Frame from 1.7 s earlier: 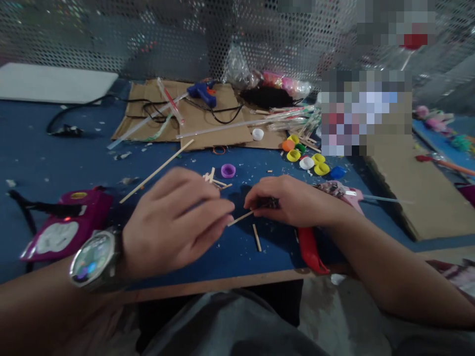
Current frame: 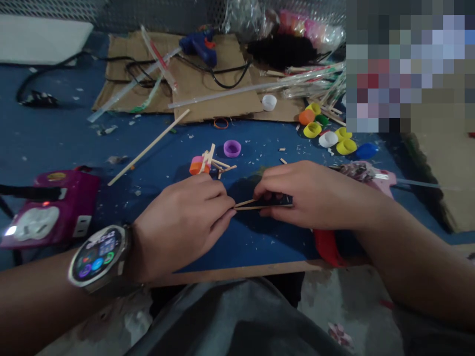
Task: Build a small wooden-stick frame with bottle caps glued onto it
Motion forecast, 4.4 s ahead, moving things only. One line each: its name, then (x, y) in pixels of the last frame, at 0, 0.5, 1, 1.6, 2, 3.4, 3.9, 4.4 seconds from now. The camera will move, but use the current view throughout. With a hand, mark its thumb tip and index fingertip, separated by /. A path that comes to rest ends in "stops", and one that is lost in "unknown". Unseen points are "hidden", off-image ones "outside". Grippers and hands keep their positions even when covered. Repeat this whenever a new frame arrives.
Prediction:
thin medium-length wooden stick: (257, 207) (254, 206) (255, 206) (255, 206) (269, 205) hidden (272, 206) (272, 208)
short wooden stick: (243, 204) (244, 204) (245, 205) (248, 205) (252, 204) hidden (255, 201) (259, 202)
red and black utility knife: (326, 243) (326, 243) (326, 243) (326, 243) (326, 243) (286, 260) (279, 260) (274, 257)
left hand: (234, 207)/(229, 214) (232, 206)/(231, 213) (233, 209)/(232, 209) (242, 222)/(246, 220) (243, 222)/(246, 216) unknown
right hand: (263, 209)/(258, 206) (264, 205)/(262, 211) (264, 205)/(261, 210) (263, 203)/(262, 210) (285, 175)/(282, 186) (295, 274)/(280, 224) (291, 273)/(277, 221) (279, 271)/(271, 218)

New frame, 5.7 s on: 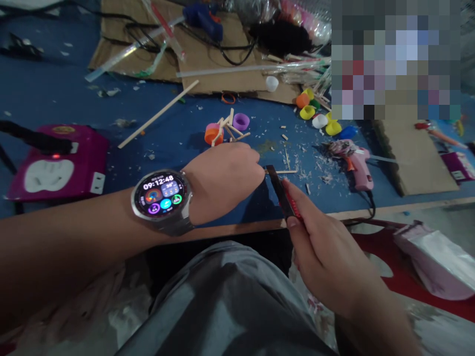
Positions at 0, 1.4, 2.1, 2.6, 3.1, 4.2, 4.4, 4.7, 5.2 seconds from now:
left hand: (248, 179)/(241, 189) (241, 176)/(240, 183) (250, 172)/(244, 187) (252, 170)/(244, 188) (250, 170)/(242, 187) (250, 172)/(243, 187) (256, 172)/(247, 186) (257, 171)/(245, 186) (252, 172)/(243, 185)

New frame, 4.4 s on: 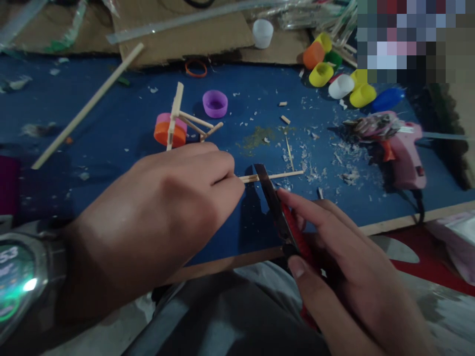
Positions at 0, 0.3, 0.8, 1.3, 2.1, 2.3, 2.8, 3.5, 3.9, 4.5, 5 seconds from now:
red and black utility knife: (291, 233) (291, 232) (290, 233) (284, 237) (281, 229) (282, 239) (281, 237) (284, 241) (284, 226) (351, 237) (349, 204)
left hand: (234, 193)/(229, 203) (236, 191)/(227, 203) (230, 190)/(225, 201) (237, 192)/(230, 199) (226, 188)/(223, 205) (227, 192)/(227, 203) (224, 190)/(224, 204) (228, 189)/(224, 204) (228, 189)/(226, 203) (224, 183)/(229, 186) (237, 187)/(240, 180)
right hand: (297, 253)/(279, 194) (296, 250)/(280, 191) (293, 251)/(277, 192) (280, 252)/(267, 194) (281, 246)/(270, 190) (282, 256)/(269, 200) (281, 256)/(270, 196) (286, 258)/(270, 199) (278, 240)/(267, 184) (344, 248)/(351, 180) (341, 220)/(353, 157)

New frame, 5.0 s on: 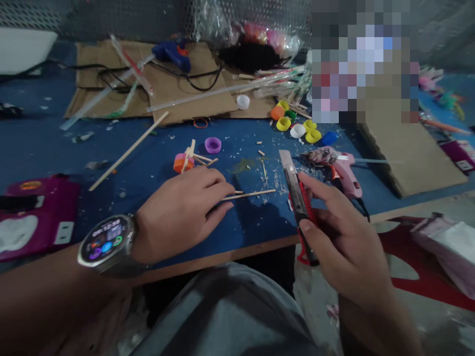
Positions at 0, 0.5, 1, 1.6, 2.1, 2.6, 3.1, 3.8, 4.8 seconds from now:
thin medium-length wooden stick: (249, 195) (250, 193) (253, 194) (251, 205) (273, 222) (274, 224) stops
red and black utility knife: (301, 208) (293, 221) (282, 231) (312, 249) (306, 262) (295, 261) (292, 264) (289, 265) (291, 273)
left hand: (229, 200)/(232, 195) (233, 209)/(234, 202) (230, 204)/(231, 203) (232, 206)/(224, 211) (238, 240)/(249, 243) (253, 244)/(251, 253) (252, 244)/(252, 251) (252, 244)/(252, 251) (252, 243)/(251, 256)
right hand: (300, 220)/(297, 177) (299, 242)/(283, 199) (284, 251)/(272, 204) (307, 267)/(296, 224) (302, 281)/(290, 232) (295, 282)/(281, 231) (293, 284)/(278, 233) (290, 286)/(274, 232) (286, 282)/(280, 234)

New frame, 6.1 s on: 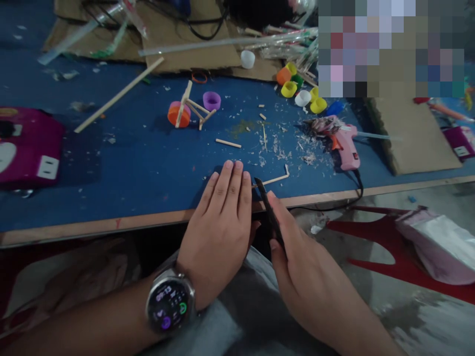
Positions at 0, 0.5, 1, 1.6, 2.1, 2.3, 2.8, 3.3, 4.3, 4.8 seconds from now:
red and black utility knife: (273, 218) (270, 216) (271, 215) (266, 207) stops
left hand: (254, 215)/(250, 175) (249, 206)/(251, 174) (250, 207)/(250, 173) (250, 208)/(251, 173) (253, 227)/(249, 186) (253, 223)/(249, 187) (246, 216)/(250, 184) stops
right hand: (275, 245)/(266, 195) (275, 247)/(266, 197) (275, 244)/(265, 196) (271, 237)/(261, 189) (268, 233)/(260, 186) (269, 233)/(260, 186) (270, 235)/(261, 188) (270, 235)/(261, 188) stops

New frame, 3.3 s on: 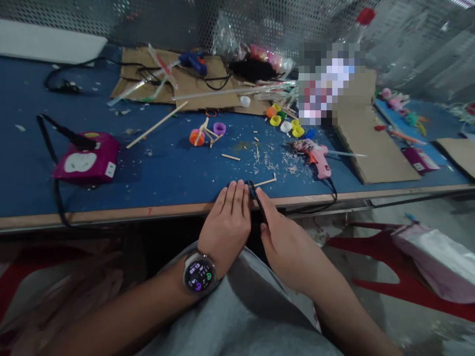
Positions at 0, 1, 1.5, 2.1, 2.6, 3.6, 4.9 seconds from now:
right hand: (263, 225)/(256, 190) (266, 226)/(258, 193) (266, 225)/(257, 192) (266, 222)/(257, 190) (262, 213)/(254, 183) (267, 215)/(256, 185) (270, 216)/(257, 186)

